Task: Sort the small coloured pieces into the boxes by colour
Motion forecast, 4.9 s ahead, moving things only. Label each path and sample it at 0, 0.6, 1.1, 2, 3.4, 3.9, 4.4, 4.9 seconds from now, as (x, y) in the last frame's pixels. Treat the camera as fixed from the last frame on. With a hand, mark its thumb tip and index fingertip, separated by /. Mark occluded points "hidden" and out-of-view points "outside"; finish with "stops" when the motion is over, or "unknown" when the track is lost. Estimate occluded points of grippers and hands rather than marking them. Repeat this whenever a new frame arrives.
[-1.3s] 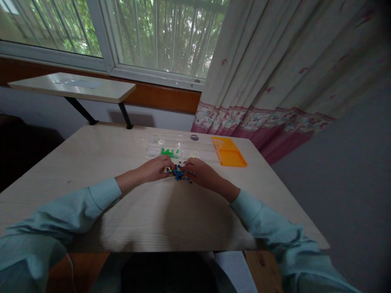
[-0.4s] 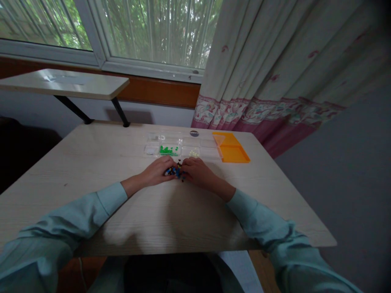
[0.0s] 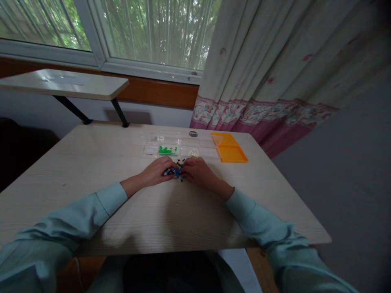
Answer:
small dark brown bead: hidden hidden hidden (184, 167) (205, 153) (205, 158) stops
left hand: (176, 177)/(177, 171) (177, 177)/(178, 169) (178, 177)/(181, 169) (182, 169)/(182, 171) (175, 178)/(174, 174) (173, 173)/(173, 171) stops
right hand: (184, 175)/(181, 173) (183, 174)/(181, 173) (183, 173)/(182, 171) (184, 167)/(183, 169) (208, 151)/(207, 155) stops

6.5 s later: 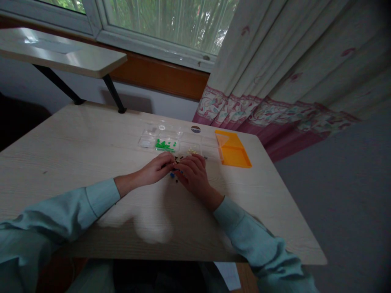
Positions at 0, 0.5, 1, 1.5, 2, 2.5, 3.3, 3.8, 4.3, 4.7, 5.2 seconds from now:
small dark brown bead: (175, 164) (195, 156) (208, 149) (208, 154) stops
left hand: (176, 166)/(173, 170) (170, 159)/(173, 161) (166, 154)/(169, 157) (166, 155)/(168, 158) (166, 159)/(167, 157) (168, 162)/(167, 161) (167, 160)/(166, 160) (164, 162)/(167, 159) (164, 162)/(168, 160) (166, 164)/(167, 161) (166, 158)/(165, 160)
right hand: (176, 172)/(174, 167) (196, 158)/(197, 158) (211, 149)/(212, 149) (212, 149)/(211, 148) (211, 149)/(210, 149) (210, 150)/(209, 150) stops

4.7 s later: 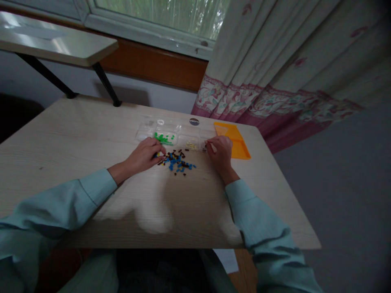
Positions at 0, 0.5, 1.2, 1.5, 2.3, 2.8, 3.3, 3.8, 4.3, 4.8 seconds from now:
small dark brown bead: hidden hidden (170, 154) (171, 156) (206, 140) (204, 148) (204, 148) (204, 148) hidden hidden
left hand: (165, 158)/(165, 154) (164, 152)/(163, 153) (172, 156)/(169, 158) (171, 156)/(168, 159) (168, 153)/(167, 156) (168, 152)/(166, 156) (169, 159)/(173, 155) (168, 161)/(172, 158) stops
right hand: (207, 143)/(207, 143) (206, 143)/(206, 144) (174, 161)/(175, 159) (174, 162)/(172, 161) (209, 140)/(209, 141) (209, 140)/(208, 140) (207, 141)/(205, 141) stops

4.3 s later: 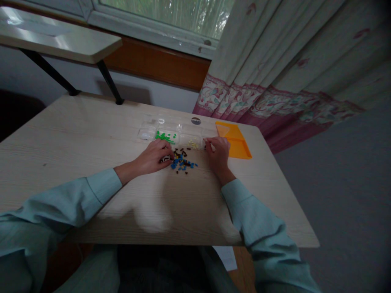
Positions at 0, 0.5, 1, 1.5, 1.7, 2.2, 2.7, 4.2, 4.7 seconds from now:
small dark brown bead: hidden hidden hidden hidden (175, 154) (181, 153) (208, 139) (204, 146) (204, 146)
left hand: (172, 161)/(173, 159) (172, 157)/(172, 157) (173, 154)/(171, 153) (173, 157)/(172, 156) (173, 158)/(172, 157) (172, 154)/(172, 155) (170, 150)/(171, 150) (166, 159)/(167, 155) (167, 157)/(166, 156)
right hand: (207, 140)/(205, 142) (206, 141)/(204, 142) (180, 158)/(177, 153) (179, 160)/(174, 156) (179, 160)/(175, 158) (183, 156)/(180, 157) (212, 141)/(210, 140) stops

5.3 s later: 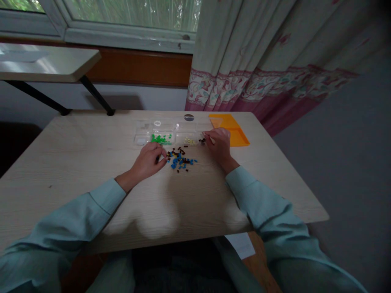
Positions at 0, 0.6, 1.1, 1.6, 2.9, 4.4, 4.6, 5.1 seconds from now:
small dark brown bead: hidden hidden hidden (171, 161) (206, 133) (204, 139) (204, 139) hidden
right hand: (205, 135)/(203, 135) (177, 162)/(173, 156) (176, 162)/(170, 158) (176, 163)/(172, 162) (208, 134)/(208, 135) (208, 134)/(207, 135) (209, 134)/(207, 135) (202, 138)/(200, 139)

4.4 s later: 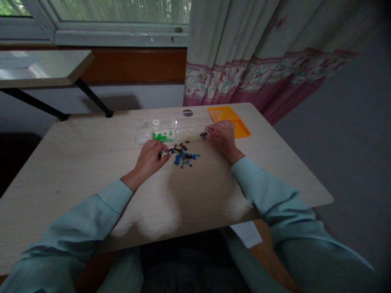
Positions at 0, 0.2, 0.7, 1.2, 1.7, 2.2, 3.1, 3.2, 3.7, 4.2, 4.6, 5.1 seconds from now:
small dark brown bead: hidden hidden hidden hidden (175, 153) (178, 150) (206, 127) (206, 127) (204, 133) hidden hidden hidden
left hand: (169, 155)/(167, 152) (169, 155)/(168, 152) (169, 152)/(167, 153) (173, 151)/(172, 153) (174, 152)/(174, 155) (173, 152)/(174, 154) (171, 154)/(172, 151) (172, 155)/(172, 151) (170, 153)/(171, 152) (170, 151)/(170, 151) (171, 151)/(171, 152) (171, 167)/(168, 159)
right hand: (209, 128)/(207, 130) (209, 128)/(207, 130) (202, 133)/(201, 134) (177, 157)/(174, 153) (177, 157)/(176, 154) (180, 154)/(179, 151) (208, 128)/(207, 128) (208, 128)/(207, 128) (208, 128)/(206, 129) (191, 143)/(189, 142) (175, 158)/(173, 153) (179, 154)/(178, 152)

